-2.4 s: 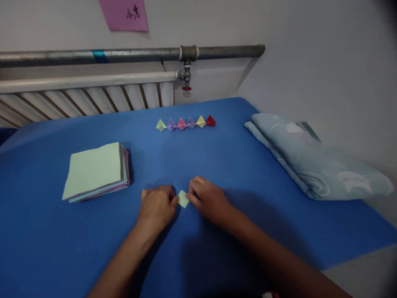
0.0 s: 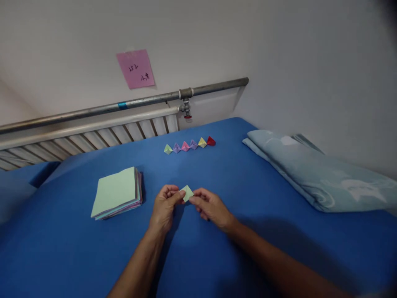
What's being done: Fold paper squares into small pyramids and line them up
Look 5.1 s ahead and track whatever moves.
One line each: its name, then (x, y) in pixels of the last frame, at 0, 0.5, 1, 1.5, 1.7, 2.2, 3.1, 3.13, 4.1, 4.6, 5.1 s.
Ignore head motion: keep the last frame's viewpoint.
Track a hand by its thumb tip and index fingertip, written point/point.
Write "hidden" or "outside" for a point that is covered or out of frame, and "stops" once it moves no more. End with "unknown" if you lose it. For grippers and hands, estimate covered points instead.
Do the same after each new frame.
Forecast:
small folded light green paper: (187, 194) (187, 191) (188, 197) (185, 199) (185, 197) (186, 196) (190, 208) (190, 209) (192, 210) (191, 206) (191, 206)
left hand: (186, 189)/(177, 188) (186, 191)/(180, 188) (185, 195)/(185, 194) (186, 195)/(184, 200) (187, 198)/(182, 204) (187, 197)/(184, 202) (184, 210)/(188, 214) (185, 212)/(189, 215) (190, 214)/(193, 211) (187, 211)/(190, 212) (186, 209)/(189, 211)
right hand: (191, 194)/(192, 198) (189, 195)/(194, 199) (188, 201)/(195, 204) (186, 201)/(191, 204) (187, 198)/(192, 203) (188, 198)/(191, 201) (193, 207)/(190, 210) (194, 208)/(190, 210) (199, 212)/(192, 211) (197, 207)/(194, 210) (196, 206)/(196, 210)

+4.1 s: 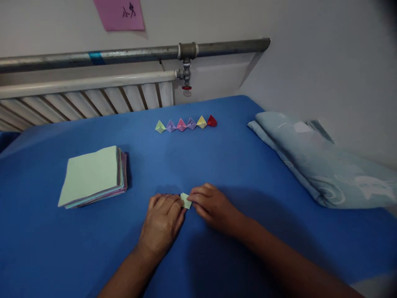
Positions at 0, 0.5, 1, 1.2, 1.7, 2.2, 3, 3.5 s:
left hand: (183, 207)/(187, 203) (180, 203)/(184, 203) (179, 200)/(182, 202) (179, 200)/(181, 202) (178, 198)/(180, 202) (177, 198)/(180, 202) (177, 197)/(177, 203) (174, 202)/(179, 197)
right hand: (194, 204)/(186, 202) (191, 198)/(188, 201) (190, 197)/(190, 201) (190, 197)/(190, 200) (189, 195)/(191, 201) (190, 195)/(191, 200) (189, 194)/(191, 198) (182, 195)/(188, 196)

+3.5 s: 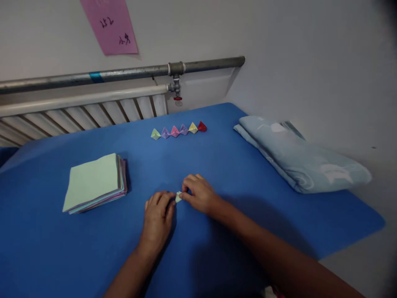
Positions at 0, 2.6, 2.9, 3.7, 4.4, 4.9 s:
small folded light green paper: (179, 197) (187, 194) (183, 196) stops
left hand: (172, 200)/(176, 196) (185, 193)/(187, 194) (184, 213)/(193, 212) (180, 201)/(186, 197) (175, 201)/(181, 195) (174, 200)/(176, 197)

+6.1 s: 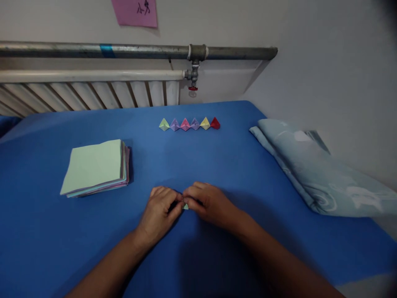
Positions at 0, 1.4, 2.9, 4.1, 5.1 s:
small folded light green paper: (185, 204) (182, 191) (188, 206) (179, 202) (179, 201)
left hand: (183, 201)/(182, 203) (172, 189)/(174, 192) (179, 195)/(180, 196) (178, 193)/(179, 199) (178, 192)/(178, 199)
right hand: (187, 199)/(184, 202) (200, 189)/(200, 195) (189, 200)/(184, 203) (183, 195)/(182, 200) (181, 191)/(181, 196)

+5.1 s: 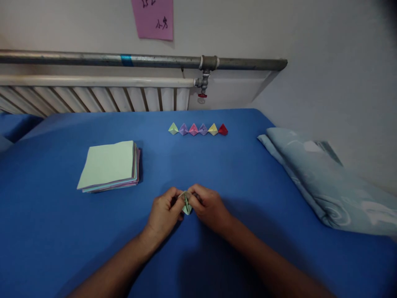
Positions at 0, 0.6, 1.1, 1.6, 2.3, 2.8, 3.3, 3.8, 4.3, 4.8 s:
small folded light green paper: (187, 204) (184, 192) (185, 201) (184, 201) (189, 206) (186, 205) (188, 209) (186, 206) stops
left hand: (186, 195)/(186, 201) (185, 192)/(184, 190) (184, 197)/(184, 188) (183, 194)/(186, 194) (184, 196)/(185, 199) (184, 194)/(182, 200) (184, 198)/(182, 204) (180, 204)/(180, 207) (181, 204)/(179, 206) (182, 200)/(182, 203)
right hand: (189, 194)/(188, 199) (192, 196)/(187, 184) (194, 200)/(185, 192) (188, 202)/(185, 186) (192, 197)/(188, 201) (188, 195)/(187, 200) (191, 198)/(192, 204) (193, 202)/(191, 199) (190, 203)/(187, 195) (189, 199)/(188, 202)

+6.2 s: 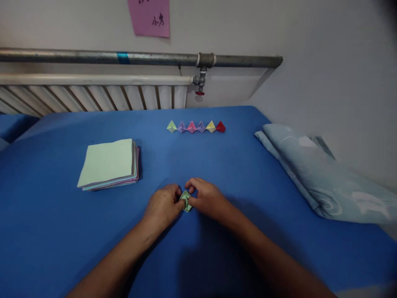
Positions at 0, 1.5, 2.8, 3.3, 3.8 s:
left hand: (181, 199)/(181, 198) (171, 189)/(171, 190) (180, 197)/(179, 198) stops
right hand: (189, 198)/(185, 191) (203, 200)/(201, 208) (190, 200)/(186, 202) (193, 200)/(191, 203) (198, 197)/(189, 197)

